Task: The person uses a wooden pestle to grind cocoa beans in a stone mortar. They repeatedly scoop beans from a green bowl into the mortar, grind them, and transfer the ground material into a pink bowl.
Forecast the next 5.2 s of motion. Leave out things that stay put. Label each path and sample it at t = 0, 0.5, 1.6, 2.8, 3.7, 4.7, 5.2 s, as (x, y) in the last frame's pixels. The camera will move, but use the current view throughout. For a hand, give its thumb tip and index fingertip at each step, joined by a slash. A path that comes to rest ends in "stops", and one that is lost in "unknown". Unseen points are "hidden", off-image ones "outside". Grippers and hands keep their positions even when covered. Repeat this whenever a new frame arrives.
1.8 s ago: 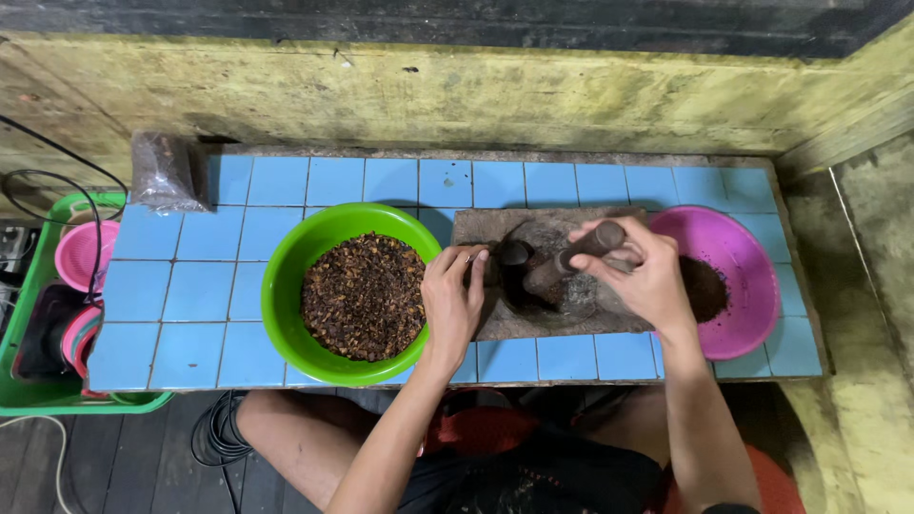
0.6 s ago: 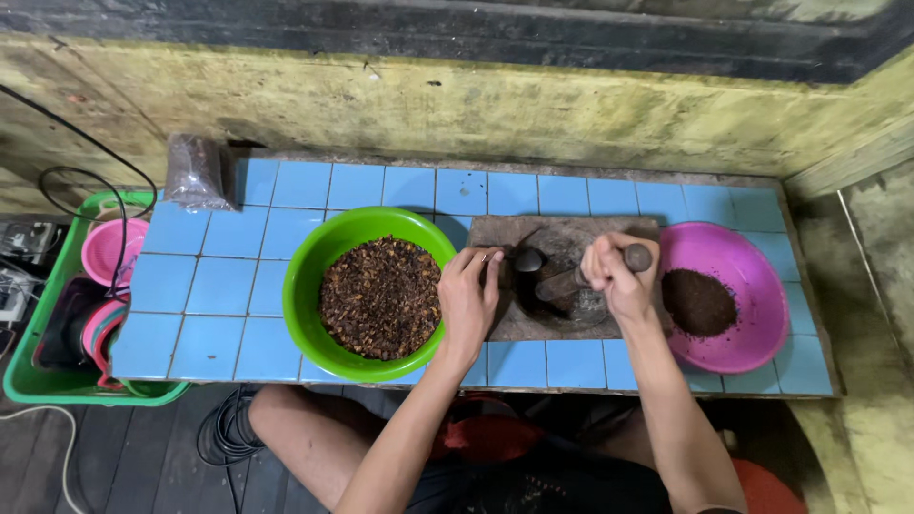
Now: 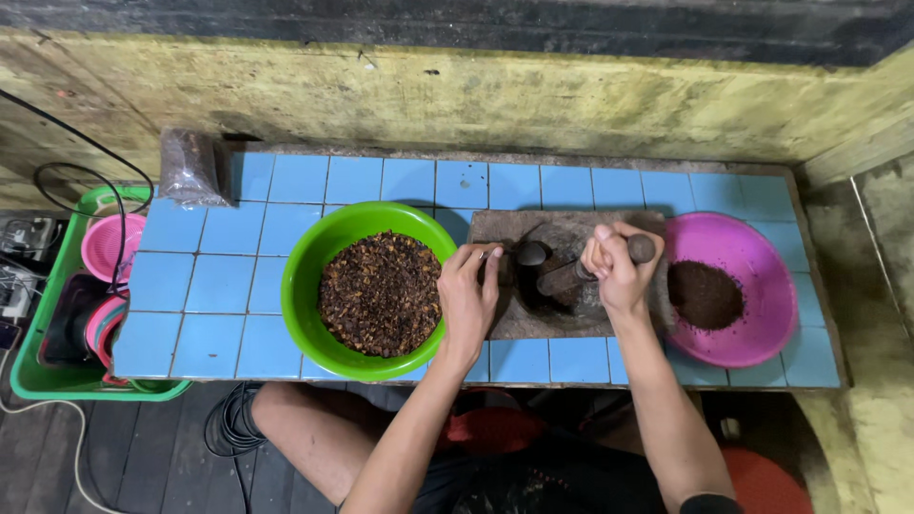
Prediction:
wooden pestle: (590, 268) (609, 269) (635, 273) (634, 284) (615, 275) (594, 273) (591, 270)
right hand: (599, 227)/(609, 267) (622, 224)/(629, 272) (655, 243)/(657, 287) (657, 252)/(662, 291) (640, 241)/(642, 279) (612, 237)/(619, 269) (599, 234)/(610, 270)

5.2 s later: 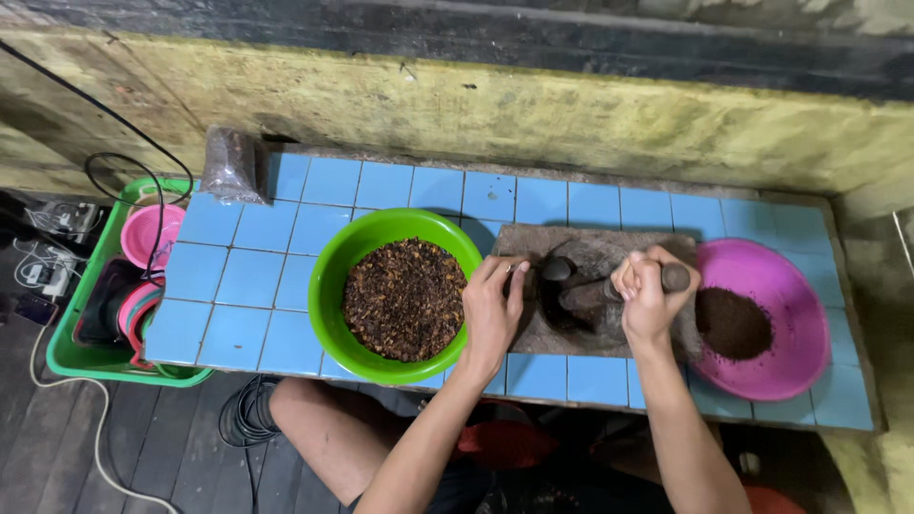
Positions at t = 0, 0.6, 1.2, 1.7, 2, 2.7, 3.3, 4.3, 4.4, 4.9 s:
wooden pestle: (618, 288) (632, 299) (651, 292) (641, 290) (623, 295) (638, 304) (664, 300) (647, 299) (652, 299) (640, 304)
right hand: (629, 253)/(638, 289) (646, 266)/(656, 306) (681, 261)/(691, 298) (662, 259)/(667, 291) (632, 267)/(638, 299) (662, 284)/(669, 315) (702, 280)/(704, 315) (712, 271)/(707, 300) (724, 274)/(721, 304) (684, 277)/(679, 309)

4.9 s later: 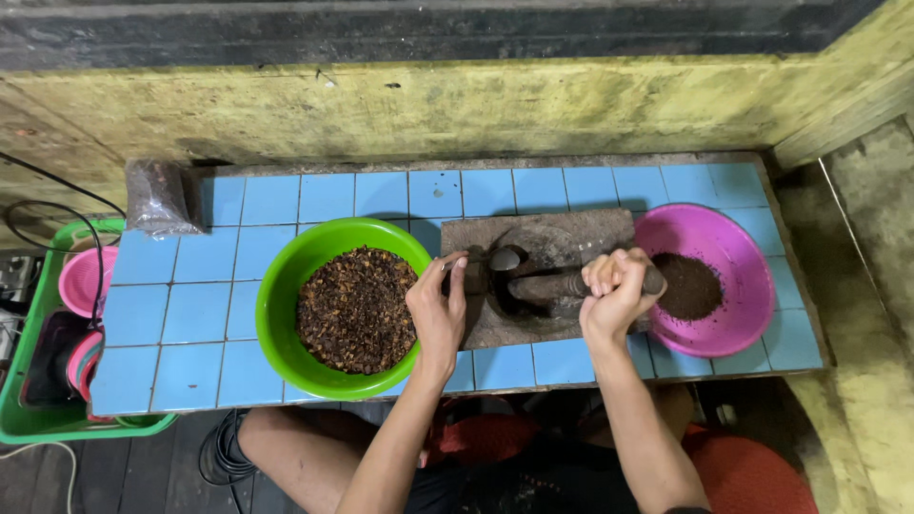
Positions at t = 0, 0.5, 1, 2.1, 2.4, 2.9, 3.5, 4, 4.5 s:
wooden pestle: (581, 284) (598, 288) (586, 298) (613, 274) (569, 277) (579, 281) (573, 276) (580, 276) (610, 273)
right hand: (618, 253)/(618, 284) (633, 261)/(636, 291) (619, 269)/(626, 301) (654, 246)/(656, 287) (577, 247)/(585, 282) (593, 257)/(595, 277) (593, 249)/(595, 285) (607, 254)/(610, 287) (657, 243)/(660, 283)

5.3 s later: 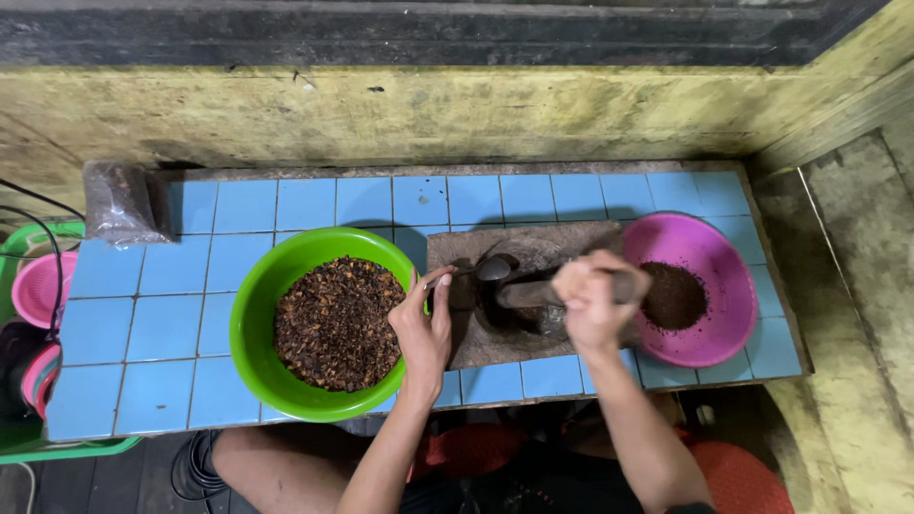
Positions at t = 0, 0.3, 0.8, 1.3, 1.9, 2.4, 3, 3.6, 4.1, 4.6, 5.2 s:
wooden pestle: (563, 291) (559, 286) (572, 298) (579, 302) (580, 286) (569, 291) (582, 281) (585, 289) (580, 286) (572, 299) (599, 322)
right hand: (578, 266)/(583, 297) (574, 257)/(580, 287) (594, 268)/(604, 304) (602, 264)/(612, 300) (612, 254)/(617, 286) (590, 257)/(596, 291) (622, 241)/(623, 279) (622, 261)/(625, 289) (615, 262)/(619, 291) (598, 272)/(602, 306) (645, 294)/(649, 331)

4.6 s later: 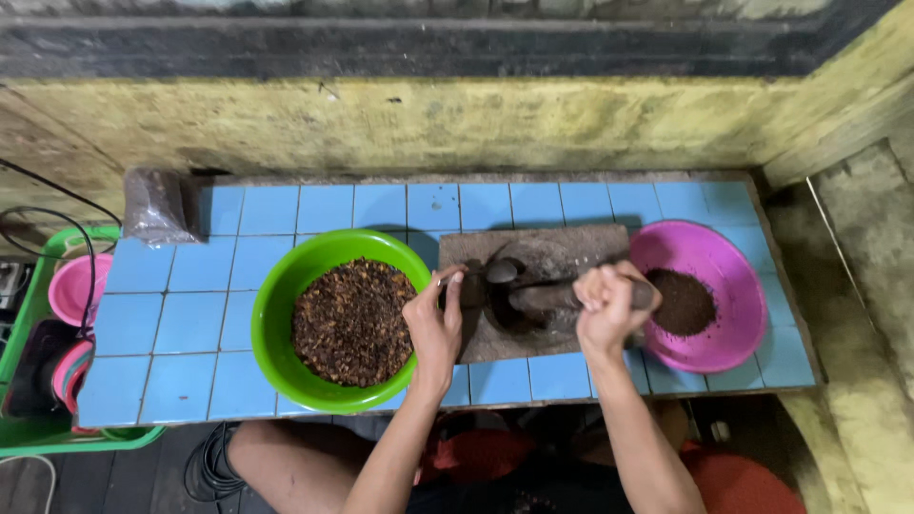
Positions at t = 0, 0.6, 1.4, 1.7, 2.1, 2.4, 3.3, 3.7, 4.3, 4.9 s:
wooden pestle: (577, 296) (602, 316) (648, 303) (650, 304) (648, 306) stops
metal spoon: (481, 273) (480, 272) (524, 257) (518, 289) (508, 303) (521, 302) (532, 301) (526, 299) (508, 299) (524, 278)
left hand: (455, 275)/(467, 270) (451, 276)/(464, 270) (516, 262)/(522, 252) (505, 295)/(512, 285) (496, 302)/(500, 294) (511, 300)/(514, 294) (523, 307)/(530, 297) (514, 295)/(517, 290) (498, 295)/(501, 293) (512, 278)/(519, 276)
right hand: (602, 269)/(606, 302) (647, 288)/(651, 325) (748, 289)/(740, 310) stops

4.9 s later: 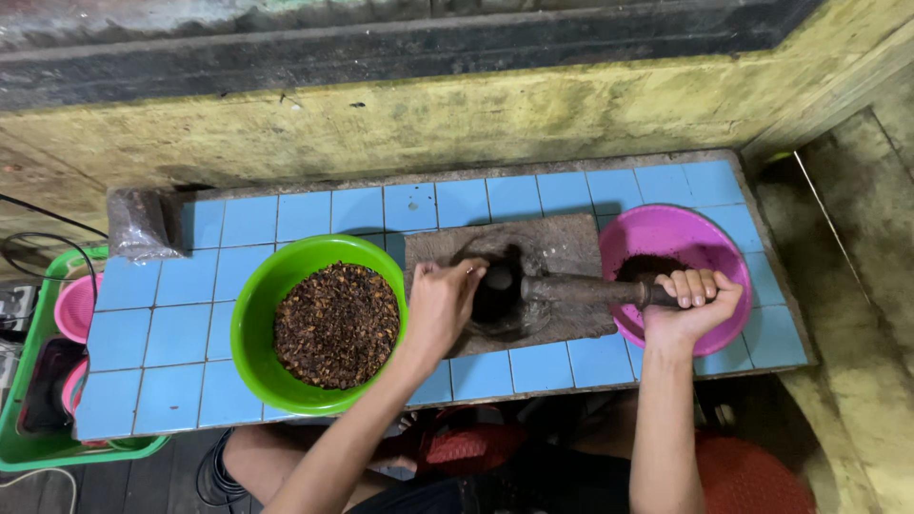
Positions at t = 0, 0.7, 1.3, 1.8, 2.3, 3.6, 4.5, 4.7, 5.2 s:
metal spoon: (490, 274) (467, 291) (494, 280) (485, 302) (503, 297) (503, 288) (496, 288) (502, 291) (491, 298)
left hand: (478, 275)/(485, 272) (458, 290)/(455, 296) (478, 272)/(490, 273) (474, 305)/(483, 304) (493, 289)/(497, 289) (487, 276)/(494, 272) (486, 277)/(489, 274) (489, 280)/(492, 276) (480, 282)/(482, 280)

